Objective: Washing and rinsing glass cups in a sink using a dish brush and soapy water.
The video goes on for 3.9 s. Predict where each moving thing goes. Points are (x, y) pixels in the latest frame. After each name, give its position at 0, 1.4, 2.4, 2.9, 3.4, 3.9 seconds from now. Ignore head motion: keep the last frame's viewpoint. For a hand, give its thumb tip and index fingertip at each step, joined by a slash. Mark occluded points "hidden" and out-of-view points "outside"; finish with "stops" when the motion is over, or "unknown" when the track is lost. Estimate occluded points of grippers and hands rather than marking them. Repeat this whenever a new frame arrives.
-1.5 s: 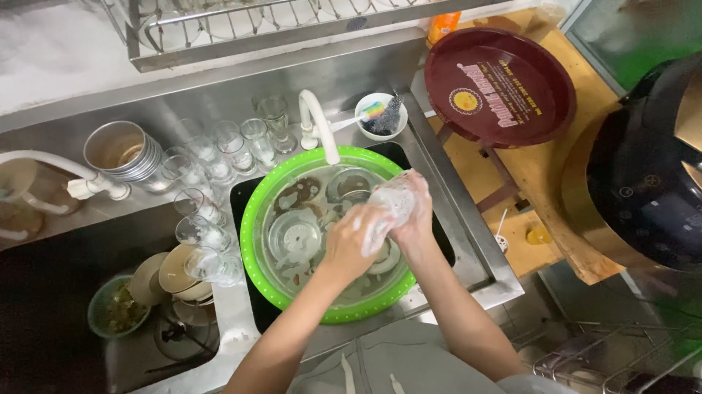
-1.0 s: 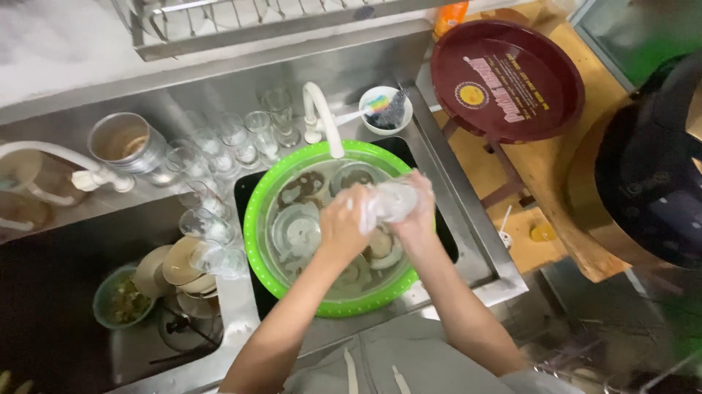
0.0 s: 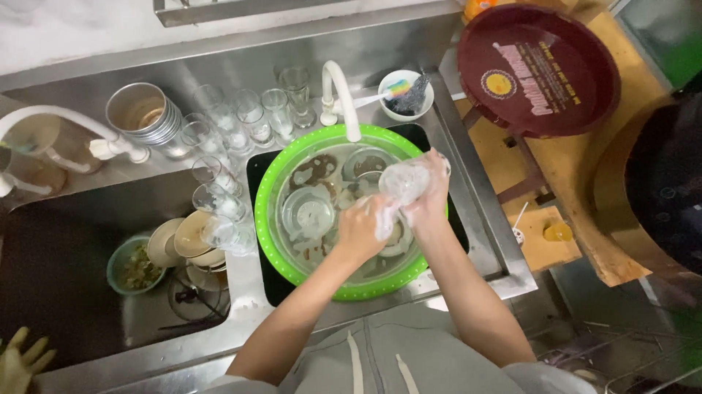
clear drinking glass: (403, 183) (308, 229) (236, 272) stops
green and pink sponge: (385, 219) (229, 301) (172, 301) (352, 167) (410, 88) (415, 87)
left hand: (392, 205)/(384, 209) (221, 282)/(226, 281) (160, 286)/(162, 288) (338, 180)/(333, 175) (305, 173)/(309, 173) (305, 172)/(313, 173)
right hand: (427, 152)/(418, 165) (291, 232)/(313, 210) (251, 273)/(256, 240) (368, 172)/(370, 166) (398, 103)/(415, 97) (352, 121)/(354, 119)

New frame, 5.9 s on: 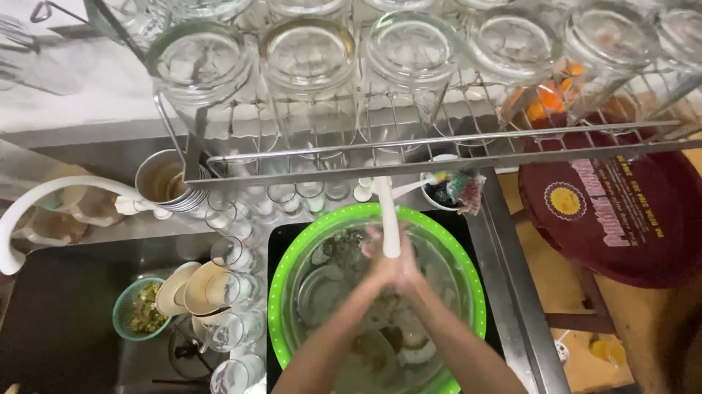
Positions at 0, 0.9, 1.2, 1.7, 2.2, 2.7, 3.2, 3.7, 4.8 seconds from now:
clear drinking glass: (238, 374) (238, 374) (238, 374) (238, 374) (238, 374) (238, 374) (233, 387) (362, 293) (381, 255)
left hand: (372, 249)/(367, 239) (375, 223)/(385, 225) (408, 227)/(402, 214) (396, 257)/(410, 235) (358, 318)/(376, 301) (248, 348)/(251, 339) (261, 393)/(220, 374) (364, 285)/(341, 261) (366, 223)/(373, 213)
right hand: (400, 219)/(390, 210) (389, 202)/(377, 202) (410, 203)/(397, 204) (406, 213)/(393, 216) (399, 201)/(395, 206) (382, 232)/(380, 230) (376, 257)/(382, 257) (369, 270)/(363, 265) (384, 230)/(389, 233)

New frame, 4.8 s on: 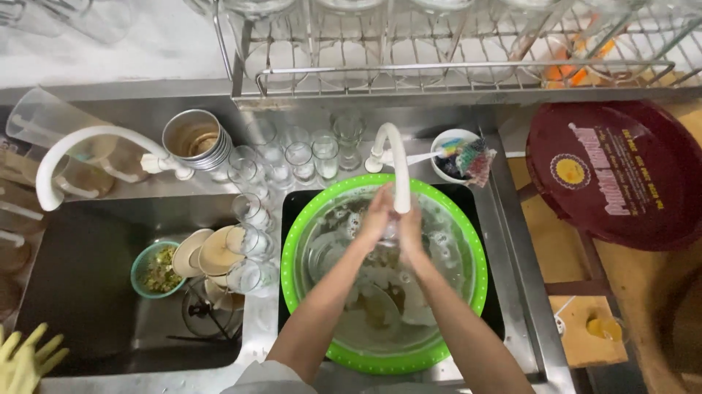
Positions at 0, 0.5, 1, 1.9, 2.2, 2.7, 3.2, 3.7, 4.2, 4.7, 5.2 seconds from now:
clear drinking glass: (392, 222) (405, 225) (407, 229) (395, 227) (391, 217) (390, 226) (397, 234) (404, 232) (416, 206) (373, 214) (397, 228)
left hand: (379, 190)/(386, 182) (390, 198)/(393, 196) (414, 213)/(398, 185) (379, 197)/(378, 185) (394, 194)/(386, 182) (393, 193)/(385, 182) (416, 243)/(400, 185) (393, 256)/(386, 215) (382, 259)/(373, 224) (362, 245)/(354, 224) (378, 220)/(391, 208)
right hand: (396, 196)/(400, 203) (415, 187)/(405, 197) (408, 198)/(403, 206) (399, 198)/(405, 201) (397, 196)/(399, 199) (396, 200)/(400, 201) (397, 229)/(404, 206) (394, 252)/(408, 216) (401, 217)/(421, 185) (367, 214)/(389, 195) (407, 207)/(396, 213)

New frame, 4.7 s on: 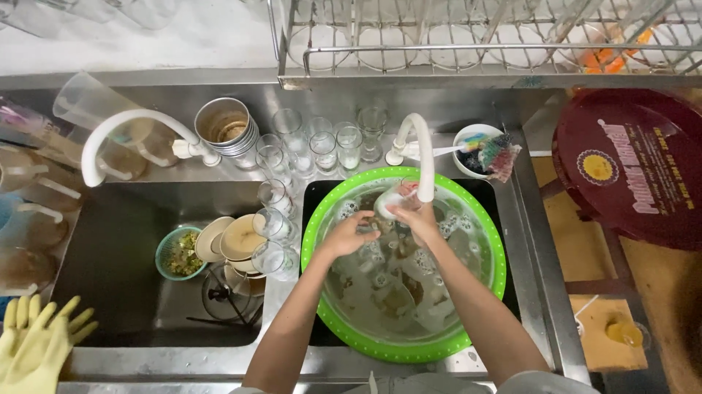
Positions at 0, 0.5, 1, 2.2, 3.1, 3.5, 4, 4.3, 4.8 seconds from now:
clear drinking glass: (394, 204) (415, 220) (433, 206) (421, 202) (422, 211) (417, 210) (416, 217) (423, 215) (421, 214)
left hand: (382, 233)/(373, 214) (399, 209)/(411, 198) (431, 196)/(430, 184) (410, 189)/(411, 192) (411, 199)/(414, 198) (409, 187)/(414, 196) (426, 186)/(418, 185) (418, 190)/(413, 183) (422, 197)/(423, 181)
right hand: (386, 205)/(408, 188) (426, 201)/(414, 207) (443, 201)/(427, 205) (423, 184)/(439, 172) (433, 184)/(440, 180) (416, 188)/(442, 177) (424, 187)/(442, 183) (442, 178)/(435, 182) (434, 186)/(426, 191)

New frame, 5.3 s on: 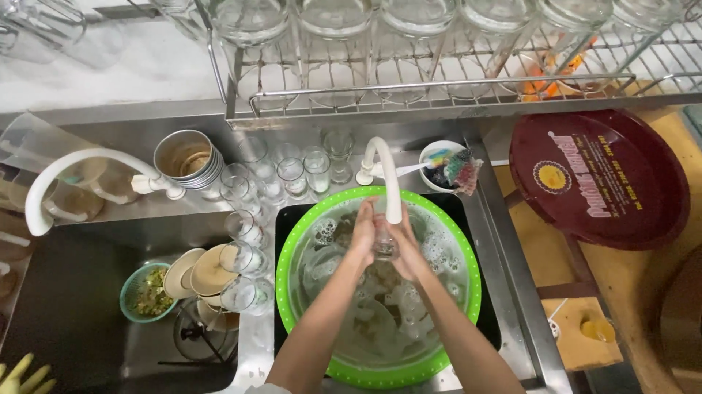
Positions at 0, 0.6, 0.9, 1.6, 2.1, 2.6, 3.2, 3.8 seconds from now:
clear drinking glass: (384, 236) (379, 237) (396, 238) (397, 237) (396, 244) (413, 236) (404, 231) (382, 238)
left hand: (368, 206)/(380, 197) (387, 211)/(368, 192) (403, 219)/(370, 193) (404, 234)/(385, 204) (392, 221)/(382, 221) (415, 253)/(421, 235) (399, 224)/(389, 204) (396, 235)/(385, 210)
right hand: (385, 221)/(401, 203) (371, 219)/(397, 196) (402, 200)/(395, 216) (406, 202)/(392, 215) (400, 218)/(388, 233) (426, 211)/(415, 218) (417, 219)/(399, 230) (390, 249)/(397, 216)

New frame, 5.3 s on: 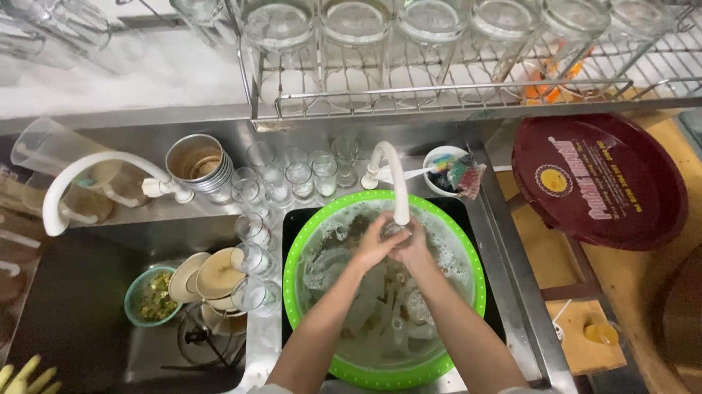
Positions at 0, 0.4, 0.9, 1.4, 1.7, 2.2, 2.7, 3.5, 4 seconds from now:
clear drinking glass: (396, 232) (386, 244) (398, 230) (395, 237) (395, 237) (393, 233) (390, 232) (393, 240) (396, 241)
left hand: (410, 233)/(401, 213) (354, 224)/(371, 227) (340, 227)/(353, 225) (328, 224)/(341, 224) (344, 224)/(356, 225) (341, 223)/(354, 224) (367, 232)/(375, 228) (351, 249)/(359, 247) (352, 252)/(360, 250)
right hand: (407, 216)/(393, 223) (385, 229)/(405, 222) (380, 236)/(400, 218) (382, 240)/(399, 217) (382, 244)/(397, 220) (388, 235)/(406, 220) (409, 205)/(392, 214) (374, 236)/(398, 216) (385, 239)/(408, 217)

